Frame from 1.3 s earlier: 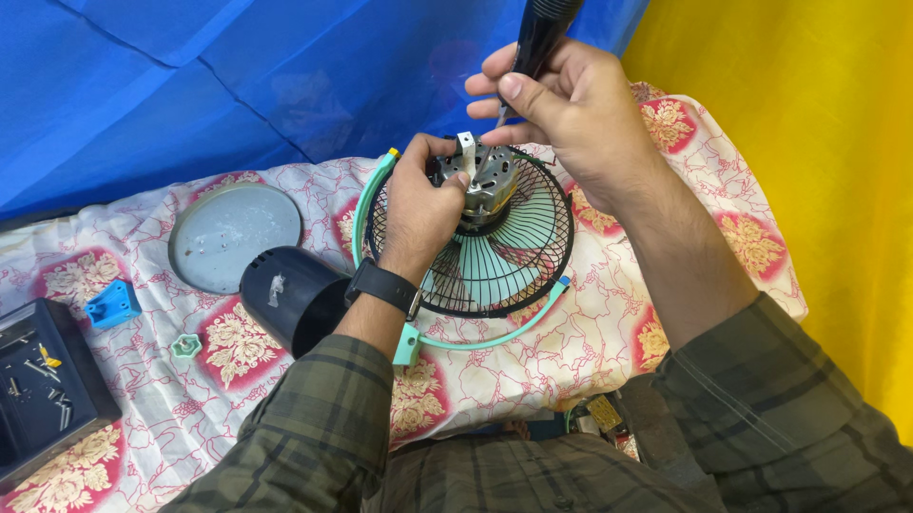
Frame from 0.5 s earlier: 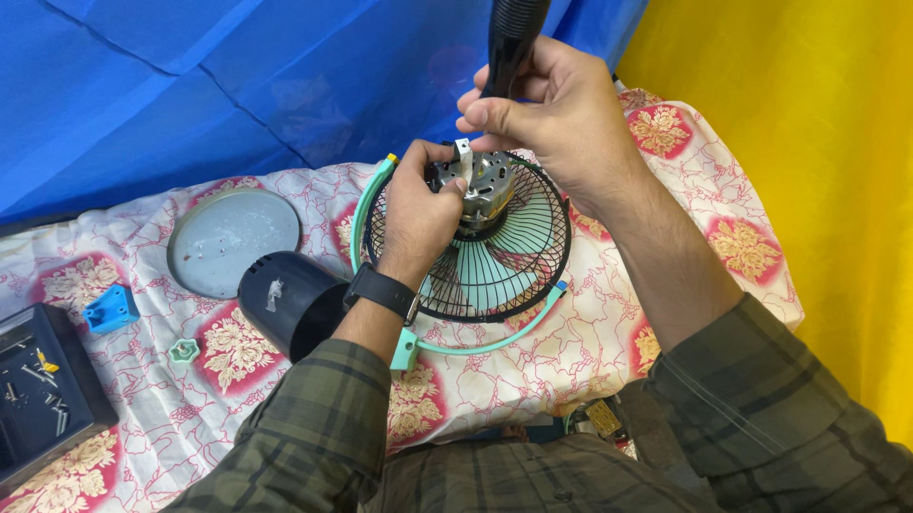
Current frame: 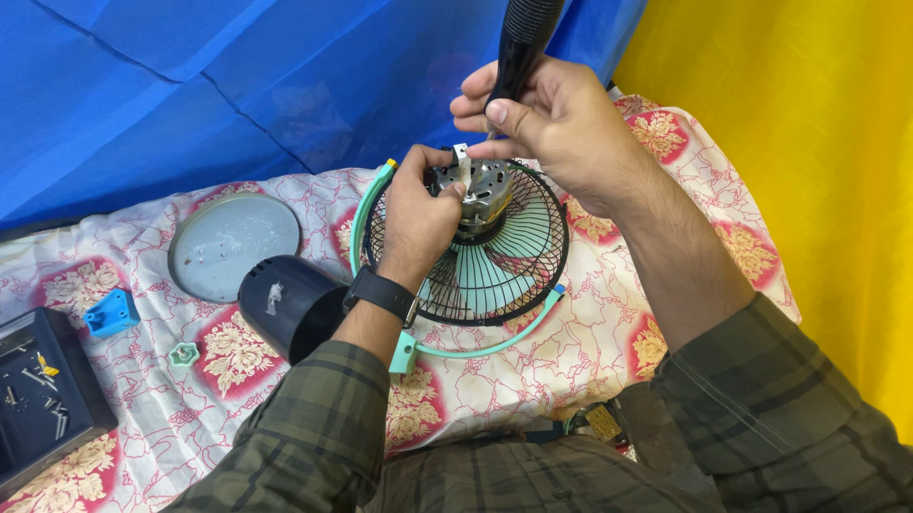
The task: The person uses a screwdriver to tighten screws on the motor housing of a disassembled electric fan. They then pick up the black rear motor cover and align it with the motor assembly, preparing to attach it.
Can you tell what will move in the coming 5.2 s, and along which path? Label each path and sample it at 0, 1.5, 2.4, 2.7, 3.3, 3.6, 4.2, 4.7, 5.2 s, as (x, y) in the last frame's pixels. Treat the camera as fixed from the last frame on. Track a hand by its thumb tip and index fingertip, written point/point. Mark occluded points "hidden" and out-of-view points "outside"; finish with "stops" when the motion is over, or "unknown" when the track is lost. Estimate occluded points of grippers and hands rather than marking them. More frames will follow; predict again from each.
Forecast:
black-handled screwdriver: (509, 81) (506, 82) (500, 88) (513, 83) (522, 82) (509, 80) (501, 77) (504, 81) (531, 48)
left hand: (460, 183)/(449, 161) (461, 184)/(449, 162) (465, 184)/(453, 163) (461, 184)/(444, 142) (463, 184)/(451, 149) stops
right hand: (490, 104)/(474, 89) (483, 100)/(477, 86) (473, 127)/(480, 110) (481, 104)/(486, 80) (480, 106)/(508, 70) (487, 107)/(479, 80) (468, 91)/(474, 68) (463, 111)/(497, 91) (503, 42)/(509, 49)

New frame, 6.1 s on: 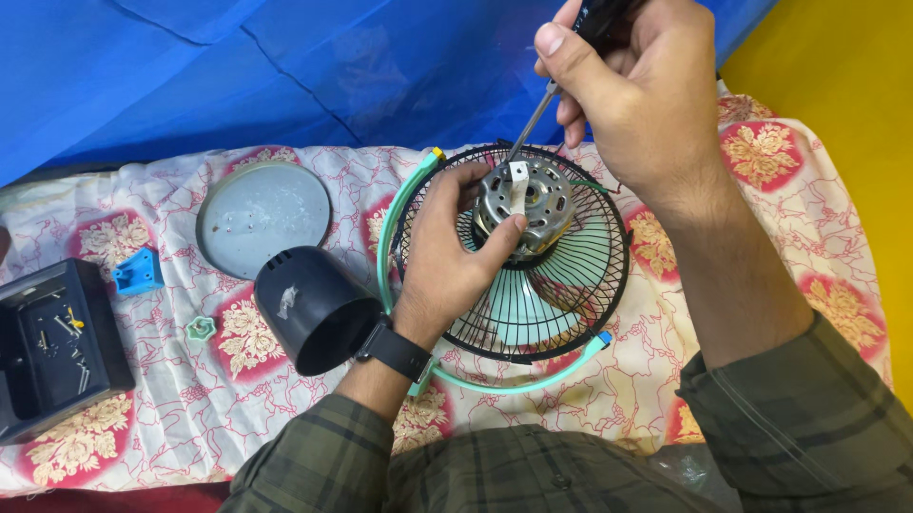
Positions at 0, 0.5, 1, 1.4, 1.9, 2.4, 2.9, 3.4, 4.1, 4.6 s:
black-handled screwdriver: (578, 40) (549, 66) (543, 70) (542, 57) (543, 57) (528, 55) (523, 58) (533, 53) (526, 52) (553, 43)
electric fan with motor, black grille and teal blades: (515, 245) (496, 238) (496, 240) (496, 242) (495, 246) (495, 248) stops
left hand: (518, 222)/(485, 168) (504, 216)/(472, 168) (506, 219)/(474, 168) (511, 218)/(474, 170) (508, 218)/(474, 171) (506, 215)/(474, 169) (525, 203)/(499, 160) (524, 201)/(498, 158) (532, 231)/(504, 160) (515, 224)/(508, 159)
right hand: (542, 28)/(554, 33) (546, 36)/(545, 52) (526, 43)/(533, 57) (510, 52)/(530, 54) (502, 56)/(519, 61) (482, 67)/(518, 47) (501, 63)/(518, 57) (490, 53)/(518, 53) (490, 61)/(498, 70) (547, 43)/(534, 41)

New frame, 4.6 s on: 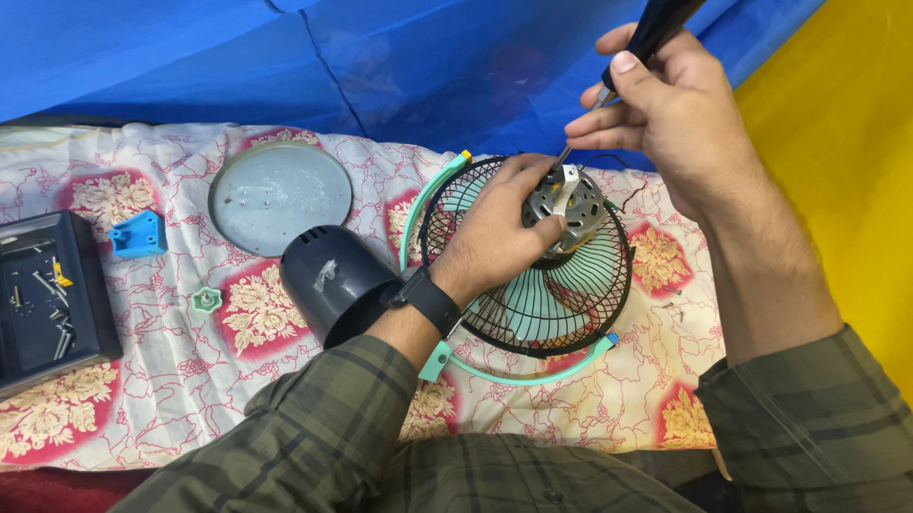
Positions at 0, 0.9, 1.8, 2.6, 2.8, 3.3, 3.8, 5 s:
black-handled screwdriver: (629, 60) (597, 54) (588, 61) (704, 99) (702, 118) (646, 119) (624, 121) (574, 110)
left hand: (558, 223)/(557, 162) (555, 215)/(549, 155) (557, 216)/(551, 156) (534, 224)/(538, 165) (531, 220)/(537, 161) (531, 211)/(535, 159) (531, 206)/(537, 161) (549, 198)/(558, 196)
right hand: (626, 58)/(609, 55) (561, 64)/(581, 45) (558, 70)/(597, 65) (688, 83)/(694, 86) (679, 111)/(683, 98) (609, 124)/(626, 118) (572, 128)/(624, 105) (588, 121)/(580, 79)

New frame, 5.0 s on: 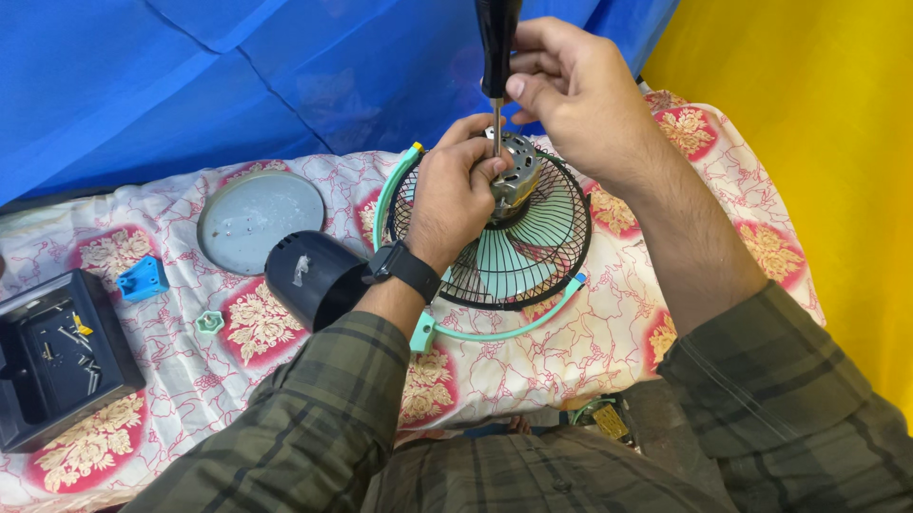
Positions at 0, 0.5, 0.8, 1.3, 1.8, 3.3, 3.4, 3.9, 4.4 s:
black-handled screwdriver: (495, 71) (510, 69) (528, 75) (522, 71) (516, 71) (532, 62) (530, 67) (543, 68) (533, 65)
left hand: (498, 161)/(506, 157) (499, 163)/(509, 157) (516, 172)/(505, 153) (507, 167)/(510, 154) (503, 172)/(504, 160) (490, 179)/(508, 168) (486, 181)/(507, 169) (497, 186)/(509, 168) (510, 170)/(508, 160)
right hand: (509, 78)/(494, 42) (492, 88)/(524, 74) (500, 82)/(527, 49) (507, 84)/(509, 57) (520, 75)/(506, 45) (516, 70)/(516, 50) (509, 76)/(525, 53) (531, 67)/(519, 53) (519, 57)/(514, 36)

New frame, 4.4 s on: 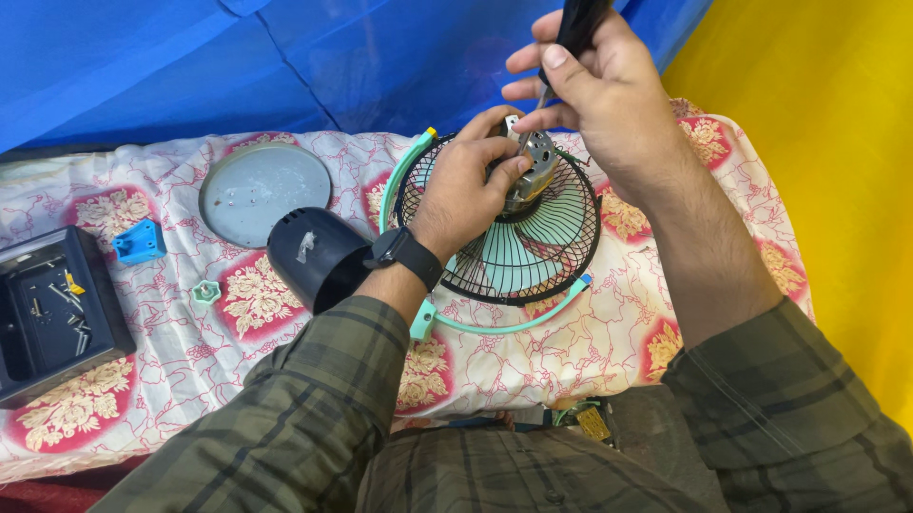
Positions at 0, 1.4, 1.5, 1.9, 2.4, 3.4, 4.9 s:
black-handled screwdriver: (562, 57) (540, 62) (538, 61) (555, 66) (552, 66) (560, 68) (552, 73)
left hand: (526, 165)/(524, 153) (519, 171)/(519, 157) (516, 170)/(522, 157) (520, 189)/(526, 161) (517, 190)/(525, 155) (516, 185)/(518, 105) (508, 147)/(505, 121)
right hand: (548, 47)/(544, 25) (519, 68)/(526, 35) (533, 65)/(521, 33) (527, 72)/(553, 53) (533, 79)/(530, 55) (518, 79)/(546, 61) (524, 93)/(547, 53)

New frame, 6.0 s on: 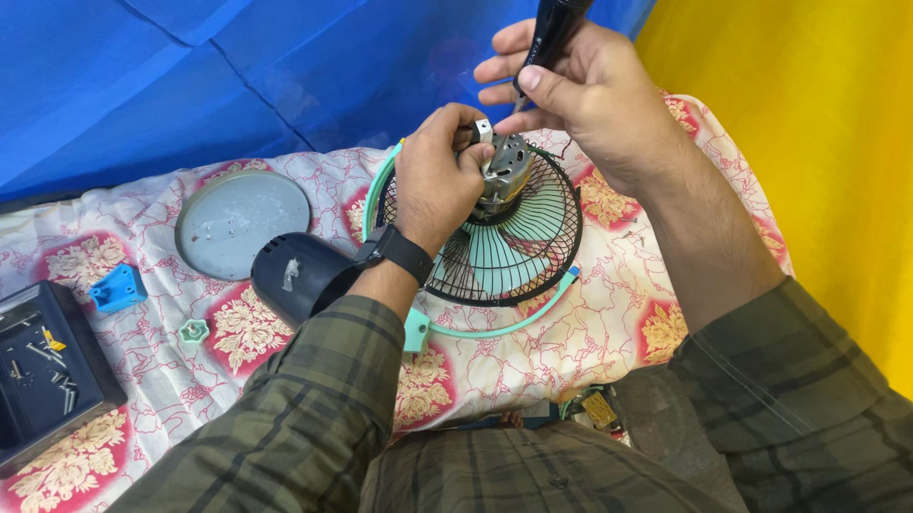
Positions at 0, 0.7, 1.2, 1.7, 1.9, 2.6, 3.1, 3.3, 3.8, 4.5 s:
black-handled screwdriver: (536, 67) (526, 71) (548, 55) (603, 120) (573, 158) (547, 173) (557, 179) (567, 184) (622, 207) (593, 215)
electric fan with motor, black grille and teal blades: (482, 214) (483, 215) (484, 214) (484, 215) (485, 218) (483, 215) (483, 220) (484, 218) (484, 212) (505, 218)
left hand: (483, 148)/(477, 126) (485, 148)/(480, 123) (486, 149)/(481, 127) (486, 138)/(490, 119) (488, 138)/(488, 120) (493, 147)/(494, 120) (488, 153)/(483, 127) (479, 158)/(476, 124) (486, 177)/(454, 127) (463, 191)/(436, 152)
right hand: (530, 78)/(516, 47) (512, 75)/(502, 51) (519, 56)/(537, 38) (571, 133)/(582, 117) (532, 181)/(549, 143) (503, 197)/(537, 158) (514, 191)/(526, 163) (527, 179)/(530, 171) (610, 195)/(606, 207) (583, 202)/(608, 200)

